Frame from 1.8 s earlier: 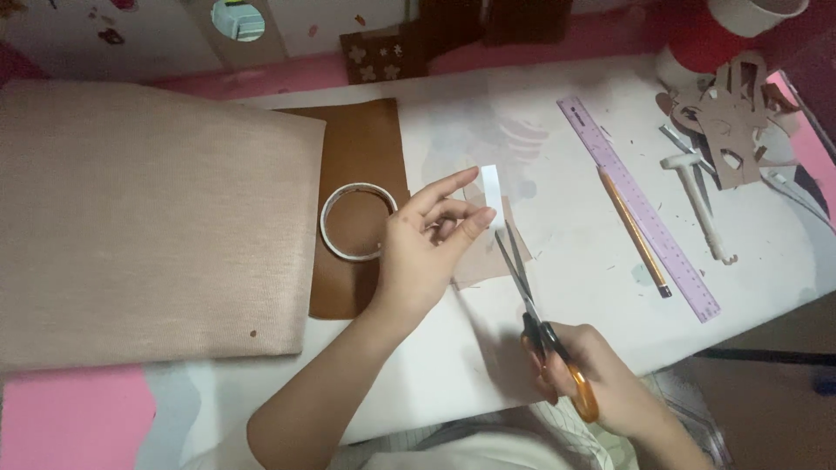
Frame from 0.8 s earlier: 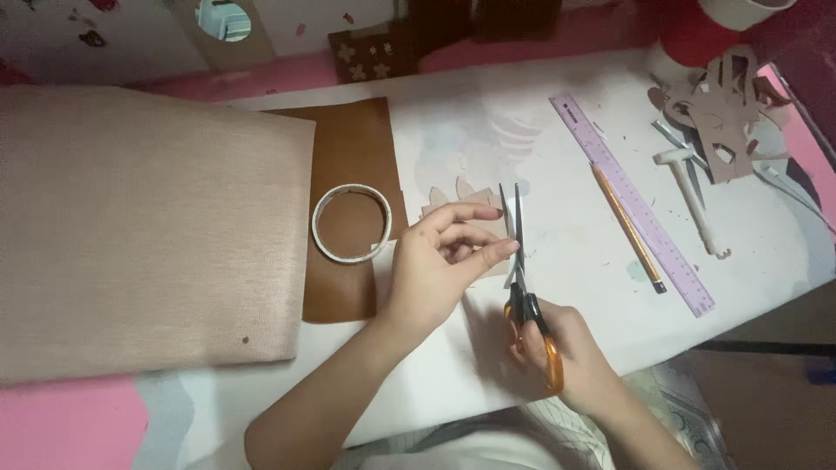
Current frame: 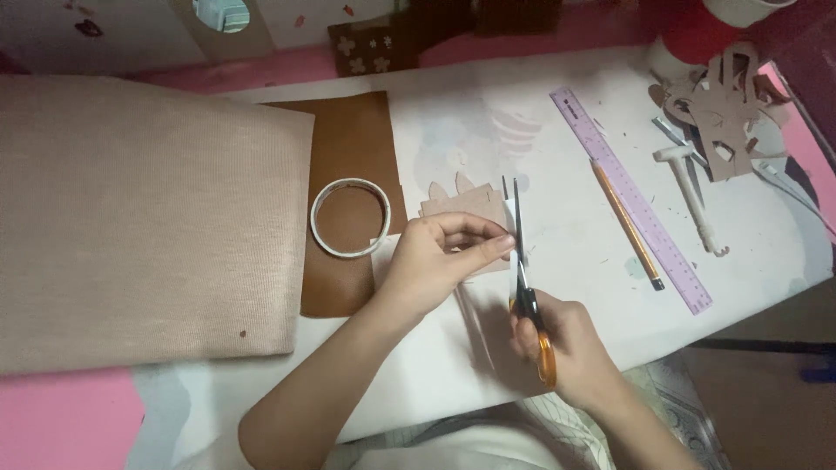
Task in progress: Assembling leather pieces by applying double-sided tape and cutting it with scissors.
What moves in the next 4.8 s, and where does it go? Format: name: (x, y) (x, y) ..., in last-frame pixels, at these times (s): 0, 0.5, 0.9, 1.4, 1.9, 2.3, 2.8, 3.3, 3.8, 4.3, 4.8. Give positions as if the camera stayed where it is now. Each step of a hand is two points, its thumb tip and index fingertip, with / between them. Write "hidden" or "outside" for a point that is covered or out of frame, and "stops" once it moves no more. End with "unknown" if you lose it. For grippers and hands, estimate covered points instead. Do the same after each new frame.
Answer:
orange-handled scissors: (524, 287) (524, 285) (525, 282) (525, 281) (565, 287) (548, 310) (558, 301) (552, 324) (512, 327) stops
long white tape strip: (512, 248) (512, 246) (512, 243) (515, 249) (500, 213) (517, 297) (549, 243) (537, 208) (535, 252) (506, 244) (493, 248)
short white tape strip: hidden hidden hidden hidden (487, 161) (542, 213) (517, 184) (507, 163) (529, 189) (478, 177) (443, 171)
left hand: (506, 250)/(503, 241) (504, 246)/(503, 240) (505, 244)/(504, 240) (506, 251)/(506, 241) (479, 214)/(483, 175) (511, 296)/(542, 215) (523, 261)/(516, 188) (504, 232)/(501, 169) (509, 278)/(518, 193) (473, 268)/(473, 184) (455, 261)/(431, 177)
right hand: (510, 318)/(510, 334) (511, 316)/(515, 341) (510, 317)/(517, 339) (507, 318)/(515, 335) (545, 350)/(574, 292) (552, 365)/(593, 295) (572, 359)/(598, 292) (568, 390)/(584, 304) (565, 270)/(571, 240) (536, 240)/(542, 239) (520, 248)/(523, 250)

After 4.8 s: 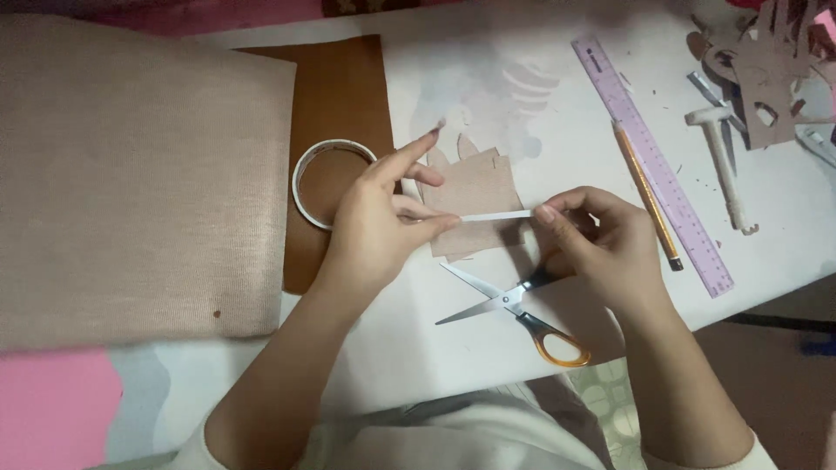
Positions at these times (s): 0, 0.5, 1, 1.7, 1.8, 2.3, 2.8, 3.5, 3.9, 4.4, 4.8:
long white tape strip: (496, 215) (511, 223) (502, 221) (478, 243) (478, 243) (478, 246) (483, 245) (484, 244) (490, 247) (498, 238) (498, 238)
short white tape strip: (441, 124) (459, 122) (432, 124) (381, 148) (381, 149) (380, 154) (369, 144) (360, 130) (391, 133) (422, 137) (516, 143)
left hand: (452, 230)/(427, 131) (458, 216)/(446, 125) (454, 226)/(422, 134) (435, 247)/(384, 144) (434, 247)/(383, 144) (433, 249)/(381, 149) (435, 245)/(374, 143) (427, 237)/(360, 134) (455, 242)/(402, 142) (446, 197)/(426, 142) (504, 167)/(504, 153)
right hand: (527, 216)/(531, 218) (562, 226)/(563, 225) (560, 226)/(561, 222) (522, 242)/(525, 245) (520, 242)/(526, 245) (520, 246)/(525, 246) (517, 242)/(551, 227) (515, 238)/(553, 220) (515, 237)/(552, 221) (564, 217)/(577, 209) (546, 216)/(556, 211)

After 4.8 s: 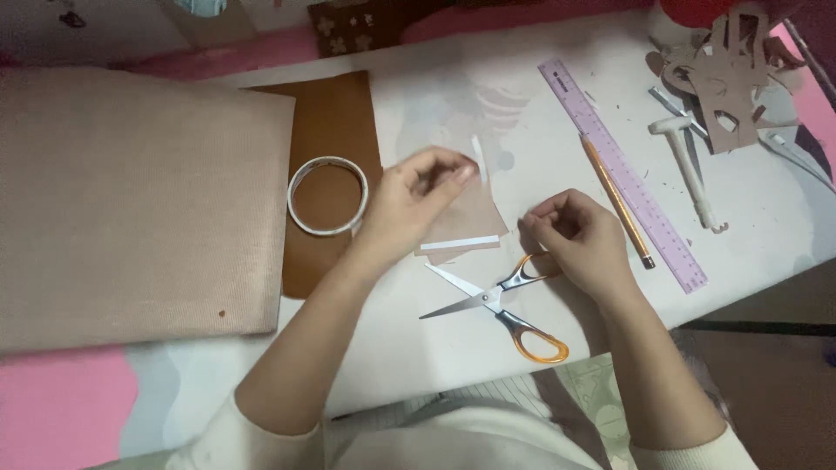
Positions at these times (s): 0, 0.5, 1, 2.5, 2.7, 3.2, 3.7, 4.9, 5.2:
orange-handled scissors: (491, 299) (491, 299) (491, 299) (599, 318) (505, 302) (497, 234) (501, 227) (495, 300) (491, 300)
short white tape strip: (479, 158) (449, 136) hidden (461, 143) (467, 145) (470, 167) (472, 168) hidden hidden
short white tape strip: hidden hidden hidden hidden hidden hidden hidden (461, 271) (467, 247)
left hand: (469, 180)/(471, 168) (440, 171)/(446, 132) (475, 209)/(482, 201) (431, 171)/(450, 150) (439, 188)/(460, 159) (453, 200)/(477, 182) (458, 203)/(482, 178) (453, 265)/(464, 204) (457, 259)/(468, 183)
right hand: (520, 225)/(529, 220) (523, 225)/(528, 221) (530, 217)/(532, 215) (544, 369)/(544, 343) (477, 342)/(475, 336) (465, 263)/(462, 292) (471, 251)/(473, 289) (541, 334)/(536, 270) (533, 328)/(528, 271)

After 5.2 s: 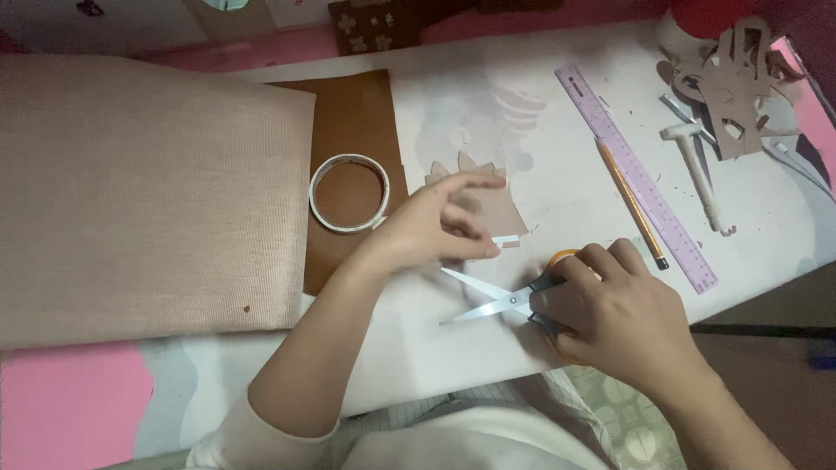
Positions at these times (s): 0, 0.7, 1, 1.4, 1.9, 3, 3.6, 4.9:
short white tape strip: hidden (493, 157) (502, 164) (503, 164) (475, 133) (497, 158) (498, 157) (508, 152)
short white tape strip: (499, 248) (504, 226) (508, 234) (510, 233) (521, 190) (500, 197) stops
left hand: (491, 260)/(501, 185) (494, 228)/(495, 157) (498, 235)/(499, 164) (498, 233)/(500, 164) (472, 198)/(466, 140) (476, 223)/(487, 163) (477, 223)/(488, 164) (475, 222)/(504, 153)
right hand: (560, 331)/(555, 274) (521, 344)/(538, 271) (525, 232)/(525, 223) (514, 230)/(515, 220) (533, 183)/(532, 190) (512, 187)/(506, 192) (510, 183)/(512, 190) (504, 169)/(507, 177)

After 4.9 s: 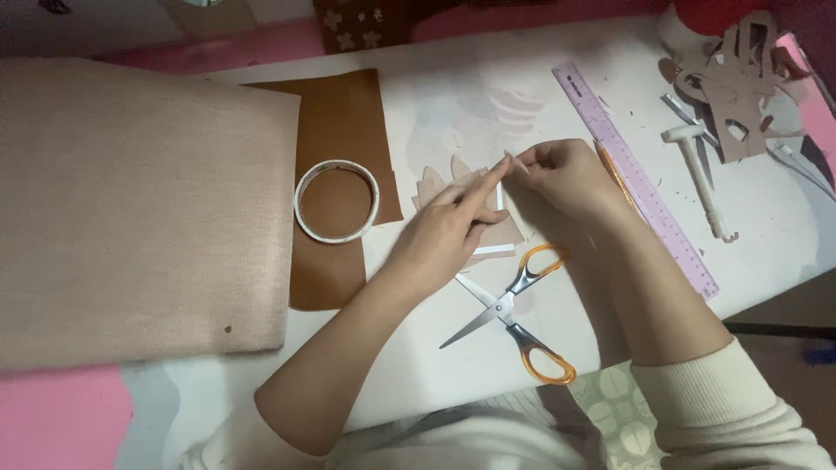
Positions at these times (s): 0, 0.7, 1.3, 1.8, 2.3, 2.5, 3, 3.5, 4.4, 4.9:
short white tape strip: (509, 157) (521, 159) (497, 178) (508, 148) (438, 215) stops
left hand: (476, 229)/(505, 158) (479, 230)/(510, 158) (481, 185)/(489, 190) (436, 163)/(452, 171) (423, 197)/(423, 193) (421, 194)/(421, 192) (421, 196)/(423, 194) (426, 200)/(427, 195) (414, 198)/(431, 199) (412, 194)/(432, 206)
right hand: (506, 173)/(508, 180) (506, 216)/(532, 200) (520, 176)/(520, 171) (512, 154)/(513, 150) (443, 211)/(459, 227) (437, 210)/(454, 222) (442, 211)/(453, 223) (444, 209)/(454, 222) (444, 212)/(453, 225) (439, 222)/(460, 227)

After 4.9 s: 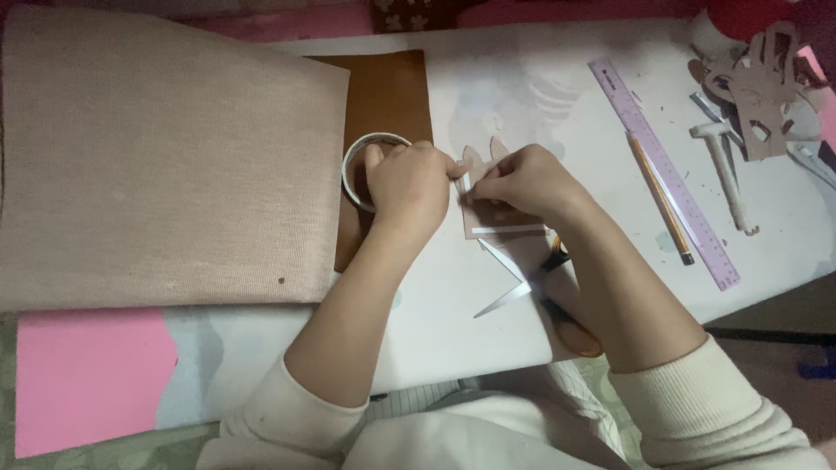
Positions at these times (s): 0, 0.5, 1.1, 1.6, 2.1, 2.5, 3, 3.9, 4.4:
beige leather piece with square tabs: (496, 210) (496, 210) (514, 195) (539, 138) (510, 88) (521, 69) (496, 77) stops
long white tape strip: (507, 228) (507, 228) (522, 224) (549, 168) (521, 118) (538, 100) (495, 100) hidden hidden
short white tape strip: (465, 188) (468, 190) (469, 184) (477, 129) (449, 86) (466, 77) (456, 75) (458, 63) (454, 61)
short white tape strip: hidden hidden (541, 183) (563, 131) (539, 69) (548, 39) (519, 78) (491, 75) (490, 73)
left hand: (441, 167)/(459, 181) (446, 175)/(458, 181) (477, 196)/(462, 164) (484, 114)/(477, 120) (460, 102)/(459, 115) (481, 122)/(473, 130) (468, 123)/(470, 121) (476, 130)/(478, 130) (474, 127)/(476, 127)
right hand: (468, 194)/(486, 201) (495, 231)/(514, 222) (540, 215)/(547, 170) (552, 107)/(559, 104) (516, 98)/(532, 107) (541, 64)/(564, 54) (496, 115)/(498, 108) (498, 129)/(498, 125) (489, 130)/(497, 127)

